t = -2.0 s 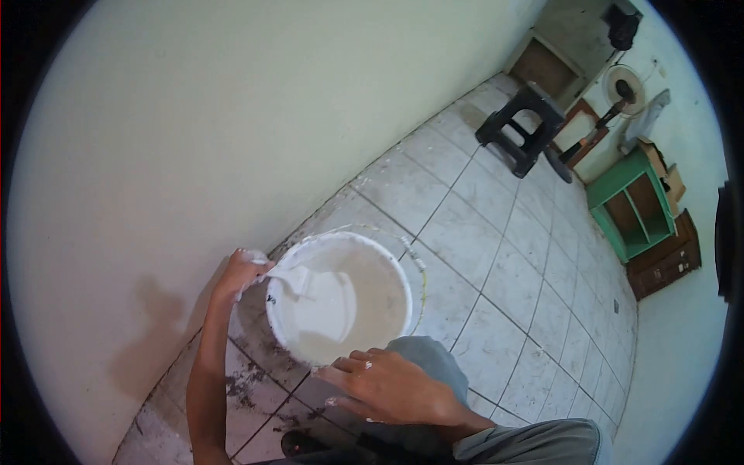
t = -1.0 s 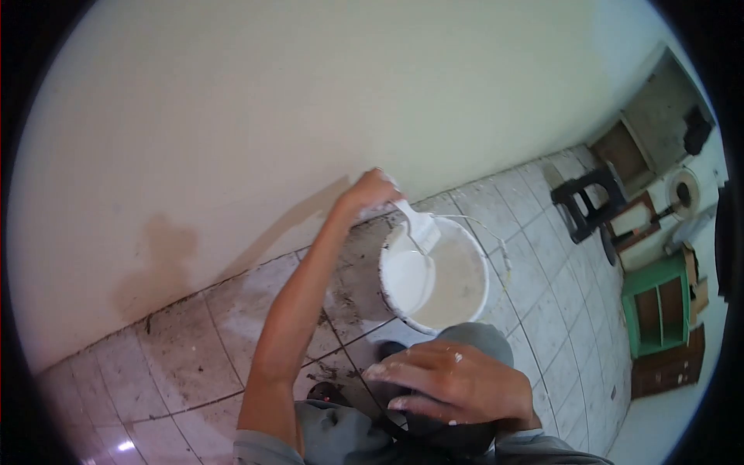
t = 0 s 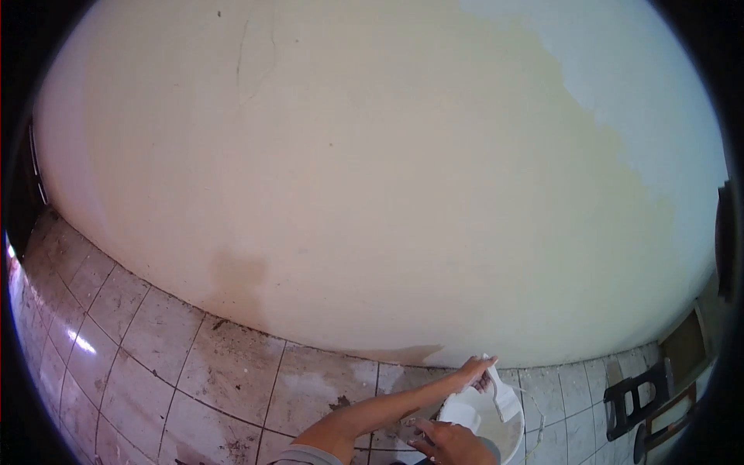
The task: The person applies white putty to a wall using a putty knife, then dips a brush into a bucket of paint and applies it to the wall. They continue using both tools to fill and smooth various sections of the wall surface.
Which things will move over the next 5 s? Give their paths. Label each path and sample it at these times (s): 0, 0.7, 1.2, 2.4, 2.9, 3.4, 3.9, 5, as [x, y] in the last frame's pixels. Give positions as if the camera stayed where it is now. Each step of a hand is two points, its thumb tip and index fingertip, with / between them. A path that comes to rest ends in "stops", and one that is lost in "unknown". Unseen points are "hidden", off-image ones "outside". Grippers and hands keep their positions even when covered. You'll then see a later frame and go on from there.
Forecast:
white paint-covered paintbrush: [501, 392] [485, 385] [462, 384] [459, 376] [413, 334] [190, 116] outside outside
left hand: [497, 355]/[491, 375] [486, 368]/[477, 368] [463, 371]/[456, 371] [453, 359]/[448, 363] [390, 319]/[396, 324] [152, 137]/[154, 130] unknown
right hand: [420, 446]/[414, 434] [431, 447]/[435, 427] [430, 445]/[434, 426] [438, 449]/[441, 428] outside/[458, 463] [498, 160]/[497, 145] [470, 154]/[468, 144] [467, 153]/[464, 143]

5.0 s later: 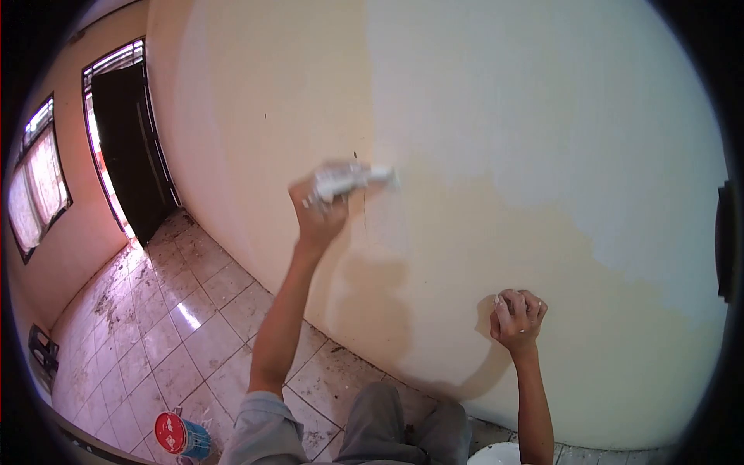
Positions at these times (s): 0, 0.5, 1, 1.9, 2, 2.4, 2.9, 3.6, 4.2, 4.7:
white paint-covered paintbrush: [358, 178] [383, 235] [373, 162] [397, 309] [401, 321] [379, 345] [391, 356] [387, 329] [389, 265] [381, 345]
left hand: [348, 181]/[356, 176] [372, 254]/[379, 250] [364, 173]/[369, 159] [396, 320]/[399, 309] [398, 328]/[401, 318] [378, 356]/[385, 344] [389, 359]/[392, 356] [385, 331]/[382, 342] [381, 273]/[381, 286] [379, 352]/[370, 352]

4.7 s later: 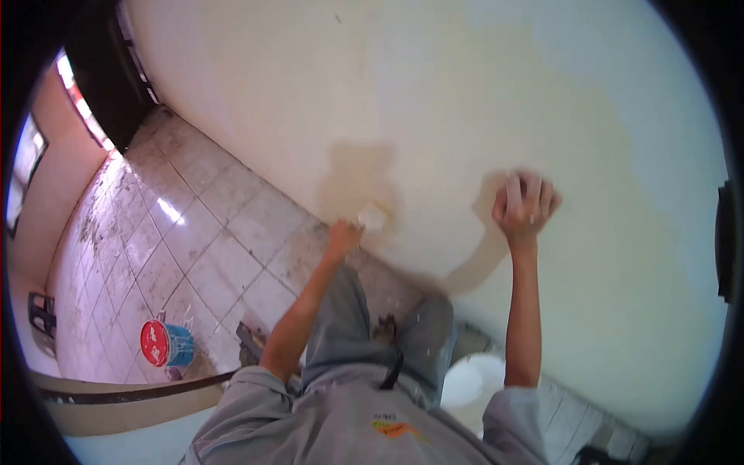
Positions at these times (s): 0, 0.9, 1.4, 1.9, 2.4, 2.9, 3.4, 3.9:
white paint-covered paintbrush: [367, 221] [364, 244] [363, 257] [357, 231] [371, 178] [362, 101] [384, 99] [367, 194]

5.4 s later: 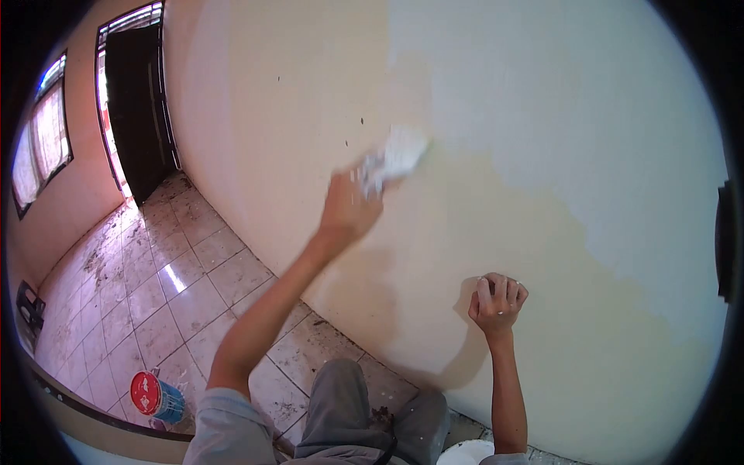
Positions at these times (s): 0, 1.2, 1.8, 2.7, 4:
white paint-covered paintbrush: [393, 160] [381, 267] [416, 209] [409, 159] [363, 315]
left hand: [384, 179]/[381, 163] [372, 276]/[375, 262] [400, 234]/[404, 214] [391, 188]/[388, 173] [356, 322]/[355, 319]

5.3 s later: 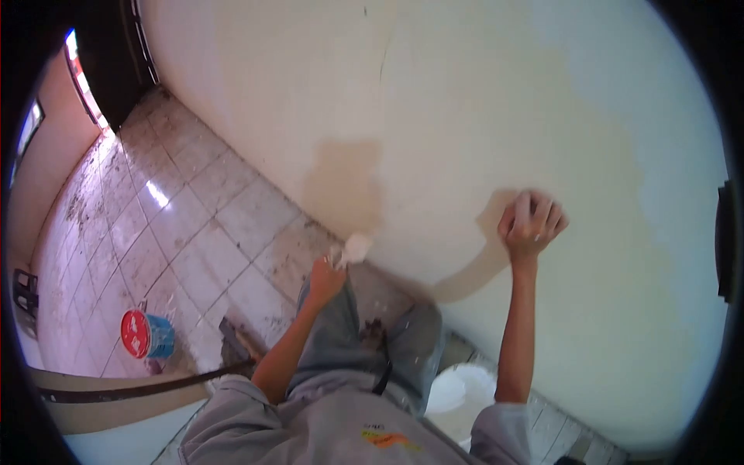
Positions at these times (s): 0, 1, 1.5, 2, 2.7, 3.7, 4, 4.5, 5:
white paint-covered paintbrush: [351, 252] [381, 290] [477, 342] [490, 380] [446, 405] [453, 390] [450, 401] stops
left hand: [344, 262]/[336, 255] [374, 308]/[364, 297] [452, 350]/[455, 332] [468, 380]/[481, 366] [407, 301]/[413, 290] [377, 261]/[374, 252] [369, 252]/[367, 247] stops
right hand: [521, 204]/[521, 199] [436, 345]/[433, 333] [462, 362]/[452, 355] [471, 384]/[464, 379] [450, 414]/[448, 417] [454, 403]/[456, 406] [455, 406]/[452, 409] stops

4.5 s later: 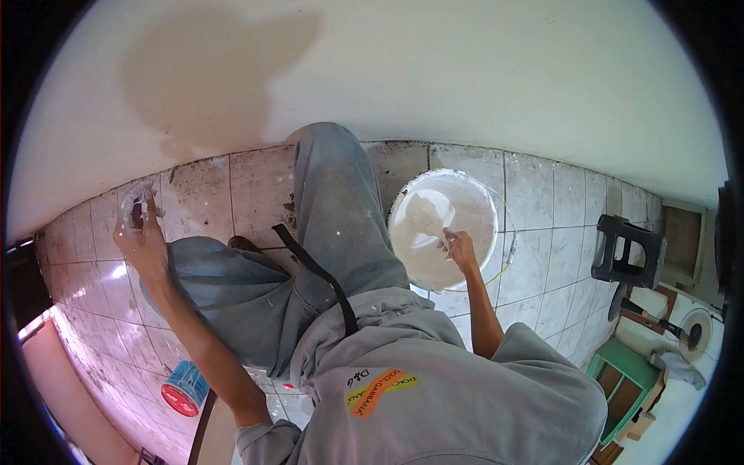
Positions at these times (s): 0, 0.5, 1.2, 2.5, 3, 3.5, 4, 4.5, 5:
white paint-covered paintbrush: [430, 223] [429, 227] [432, 221] [455, 222] [287, 104] [153, 150] [120, 165] hidden hidden
left hand: [148, 193]/[147, 191] [148, 187]/[147, 184] [146, 192]/[145, 189] [141, 198]/[139, 186] [51, 231]/[43, 218] [162, 179]/[149, 164] [124, 167]/[112, 160] unknown
right hand: [444, 229]/[441, 241] [444, 231]/[438, 240] [441, 232]/[434, 246] [460, 235]/[451, 235] [323, 123]/[309, 148] [168, 157]/[170, 181] [132, 168]/[167, 172] [300, 168]/[303, 169] [303, 172]/[301, 171]

